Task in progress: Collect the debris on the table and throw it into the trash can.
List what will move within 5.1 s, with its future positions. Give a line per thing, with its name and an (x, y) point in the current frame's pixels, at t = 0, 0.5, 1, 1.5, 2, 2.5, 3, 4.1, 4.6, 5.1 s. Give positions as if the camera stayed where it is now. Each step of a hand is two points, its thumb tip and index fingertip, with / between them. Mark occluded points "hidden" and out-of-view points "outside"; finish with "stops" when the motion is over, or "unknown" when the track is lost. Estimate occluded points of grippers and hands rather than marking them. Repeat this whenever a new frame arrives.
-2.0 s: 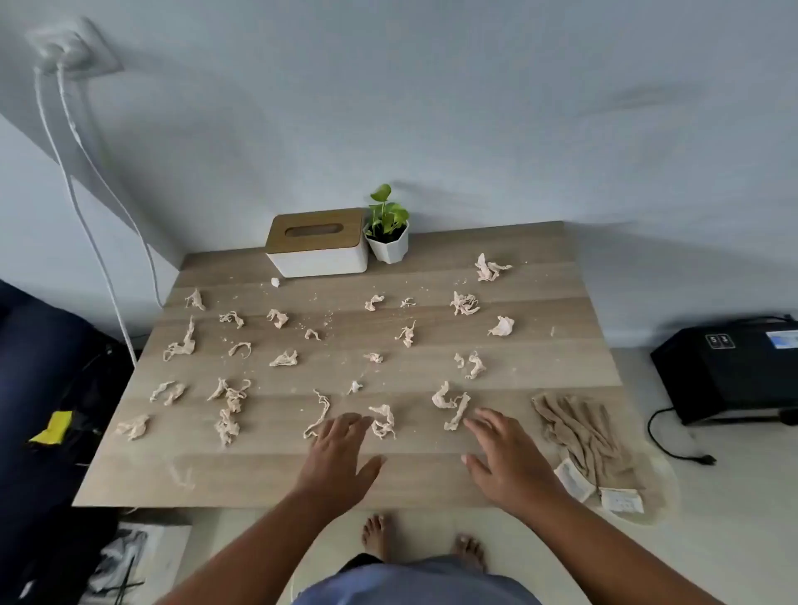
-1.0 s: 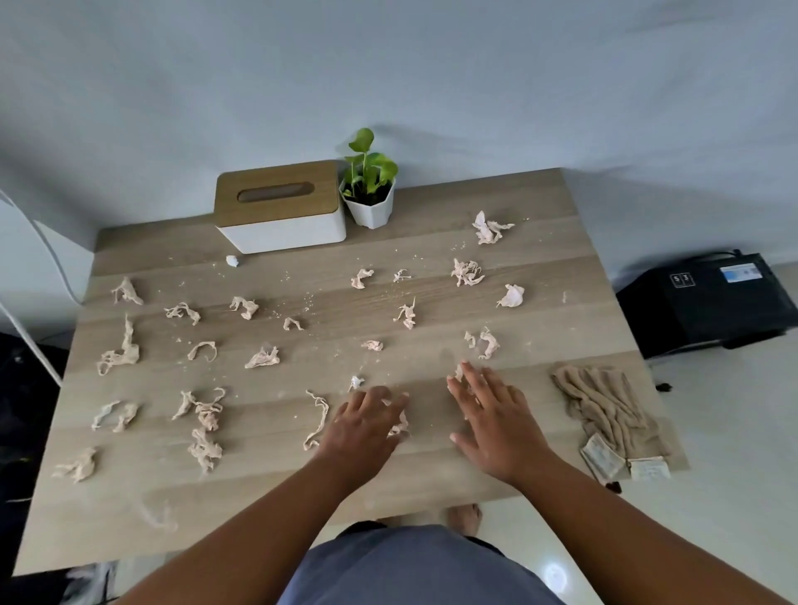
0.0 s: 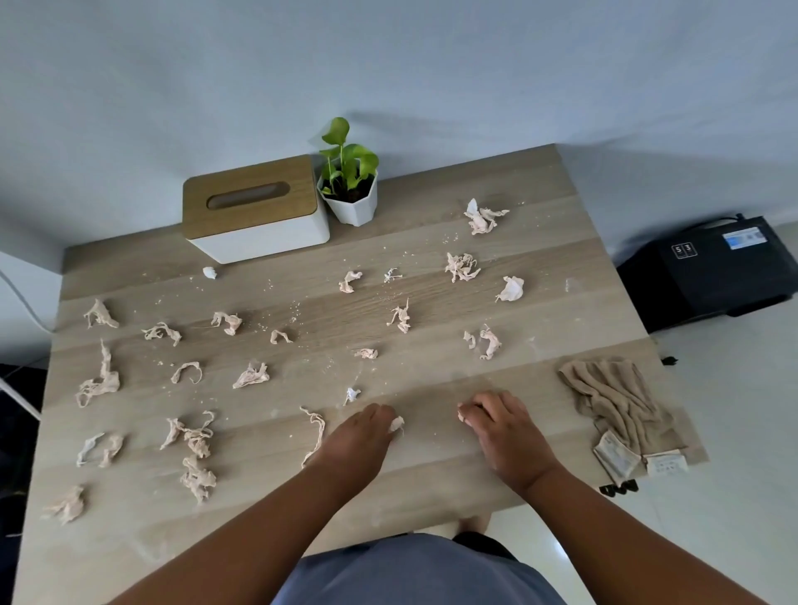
thin ragged tissue scrap: (400, 317) (400, 317) (400, 317) (400, 317) (400, 317) (400, 317) (404, 314) (406, 320) (401, 334) (401, 326)
curved beige tissue scrap: (489, 341) (489, 341) (489, 341) (489, 341) (489, 341) (489, 341) (489, 340) (462, 340) (471, 336) hidden
left hand: (391, 425)/(390, 423) (401, 434)/(393, 445) (425, 438)/(439, 416) (442, 417)/(454, 417) (449, 383)/(432, 390) (422, 347)/(399, 363) (419, 330)/(397, 336) (413, 320)/(392, 305) (392, 317)/(397, 311) (409, 322)/(391, 322)
right hand: (476, 422)/(464, 409) (484, 420)/(496, 427) (536, 426)/(516, 405) (546, 408)/(547, 408) (530, 396)/(542, 400) (509, 376)/(524, 384) (490, 353)/(507, 355) (464, 346)/(484, 339) (488, 370)/(489, 346) (490, 353)/(499, 353)

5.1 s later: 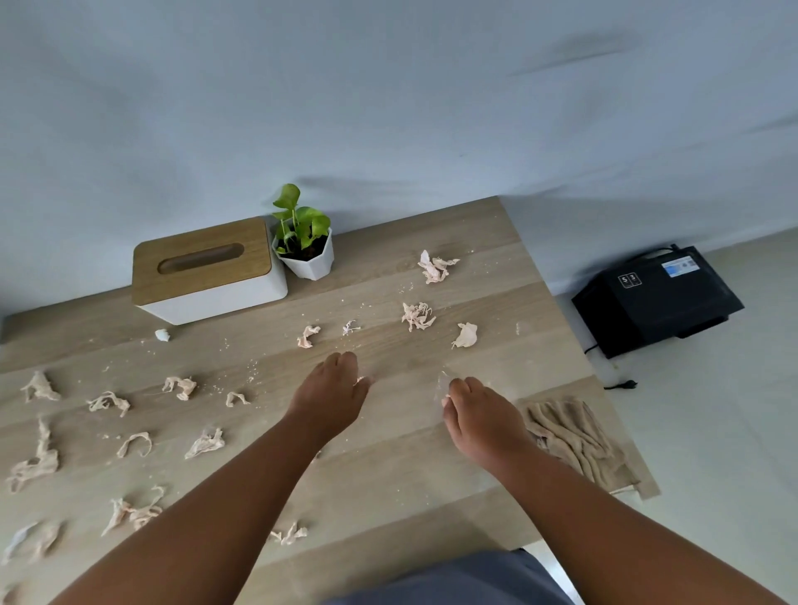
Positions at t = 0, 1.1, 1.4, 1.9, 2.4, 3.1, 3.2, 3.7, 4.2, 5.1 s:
tangled tissue clump: (418, 316) (418, 316) (418, 316) (418, 316) (418, 316) (418, 316) (418, 316) (418, 316) (417, 304) (432, 301)
left hand: (366, 377)/(349, 378) (368, 381)/(356, 370) (362, 380)/(357, 373) (364, 374)/(359, 377) (361, 377)/(365, 379) (332, 341)/(309, 337) (340, 335)/(299, 336) (357, 323)/(323, 322) (340, 324)/(327, 326) (328, 331)/(325, 330)
right hand: (448, 403)/(457, 402) (463, 363)/(479, 354) (456, 345)/(478, 327) (467, 331)/(476, 332) (478, 343)/(470, 332) (461, 316)/(459, 312) (448, 309)/(461, 304) (412, 320)/(433, 257) (403, 312)/(428, 272) (413, 300)/(439, 299)

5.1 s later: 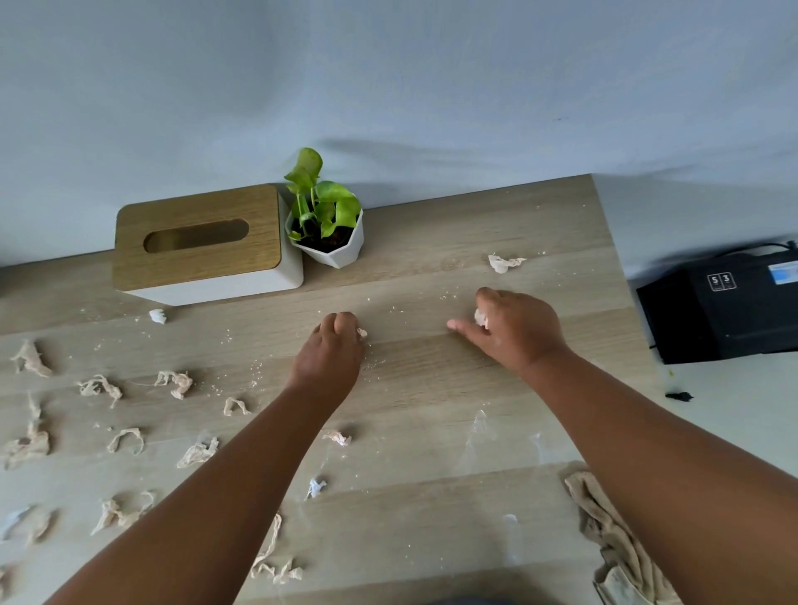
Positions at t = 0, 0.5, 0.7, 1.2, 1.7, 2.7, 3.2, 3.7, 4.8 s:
tangled tissue clump: (481, 319) (490, 289) (496, 278) hidden hidden hidden hidden (522, 535) outside
left hand: (347, 339)/(343, 337) (362, 328)/(348, 349) (361, 322)/(346, 331) (355, 317)/(351, 324) (343, 338)/(347, 328) (328, 362)/(322, 368) (356, 398)/(354, 427) (423, 484)/(421, 513) outside
right hand: (457, 317)/(492, 320) (476, 286)/(499, 292) (501, 278)/(493, 259) (509, 262)/(507, 251) (497, 267)/(512, 260) (488, 342)/(494, 353) (491, 410)/(492, 422) (542, 511)/(529, 550) outside

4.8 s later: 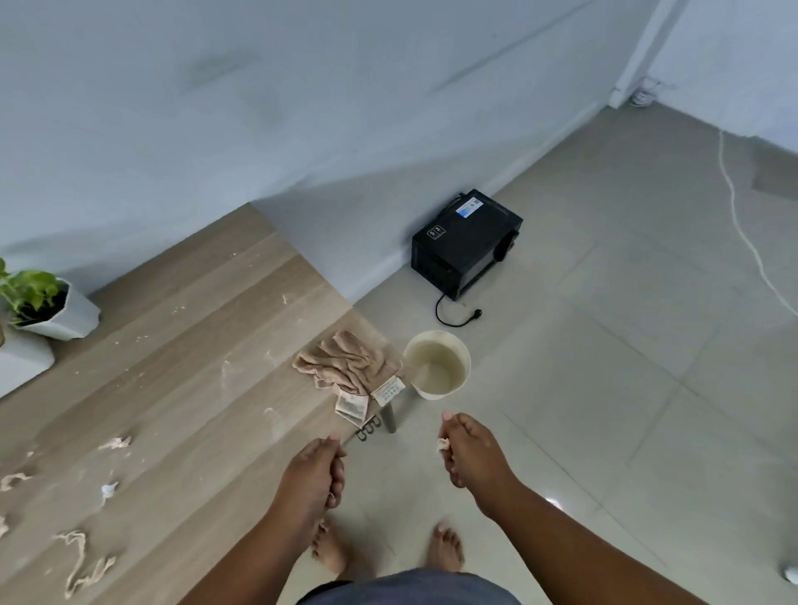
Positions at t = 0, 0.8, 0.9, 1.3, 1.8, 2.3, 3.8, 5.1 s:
tangled tissue clump: (444, 443) (537, 423) (541, 417) (526, 365) (511, 319) (507, 321) (459, 354) hidden
left hand: (335, 439)/(344, 458) (448, 408)/(455, 416) (455, 402)/(461, 408) (464, 354)/(470, 358) (441, 303)/(445, 305) (456, 324)/(462, 325) (427, 359)/(429, 357) (434, 314)/(432, 312)
right hand: (445, 414)/(443, 443) (540, 399)/(538, 420) (544, 393)/(541, 413) (528, 345)/(526, 362) (511, 303)/(509, 316) (504, 311)/(505, 319) (458, 348)/(458, 345) (473, 319)/(469, 315)

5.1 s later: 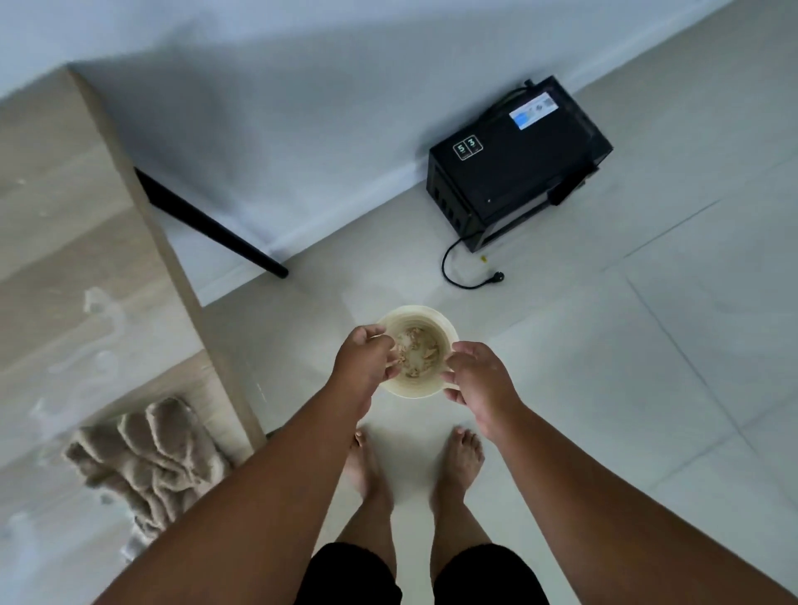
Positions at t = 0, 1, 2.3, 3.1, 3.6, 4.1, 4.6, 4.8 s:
left hand: (389, 340)/(390, 330) (32, 480)/(42, 458) outside outside outside outside outside outside
right hand: (453, 360)/(451, 346) (161, 459)/(149, 438) outside outside outside outside outside outside

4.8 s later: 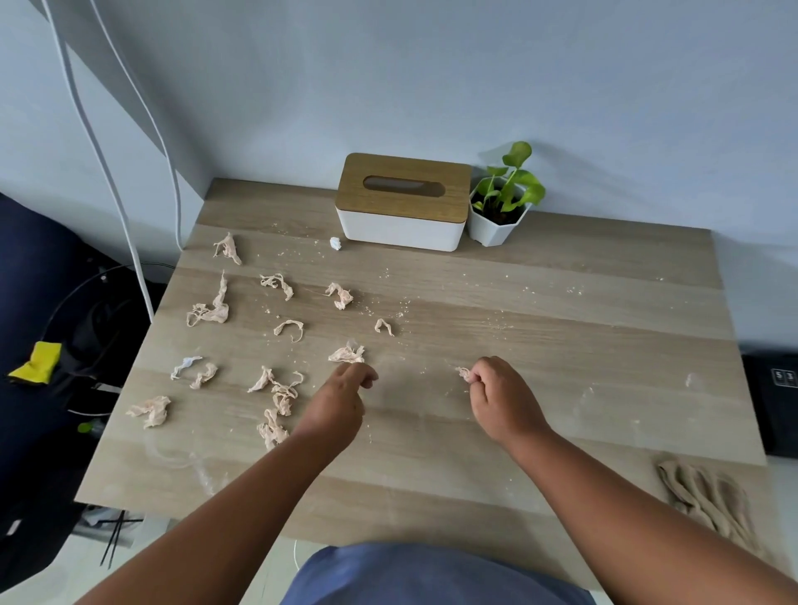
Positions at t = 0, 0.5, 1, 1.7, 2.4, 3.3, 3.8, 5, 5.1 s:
stringy beige tissue scrap: (277, 284) (277, 284) (277, 284) (277, 284) (277, 284) (277, 284) (277, 284) (315, 256) (321, 257)
left hand: (346, 400)/(373, 381) (372, 357)/(363, 362) (369, 400)/(387, 402) (400, 409)/(381, 419) (343, 388)/(357, 385) (344, 348)/(338, 345) (326, 341)/(334, 340) (307, 256)/(316, 258) (319, 251)/(320, 247)
right hand: (482, 382)/(478, 390) (466, 372)/(471, 373) (476, 398)/(469, 399) (493, 415)/(481, 422) (459, 375)/(457, 383) (377, 326)/(384, 322) (386, 323)/(387, 321) (357, 296)/(358, 301) (347, 289)/(357, 294)

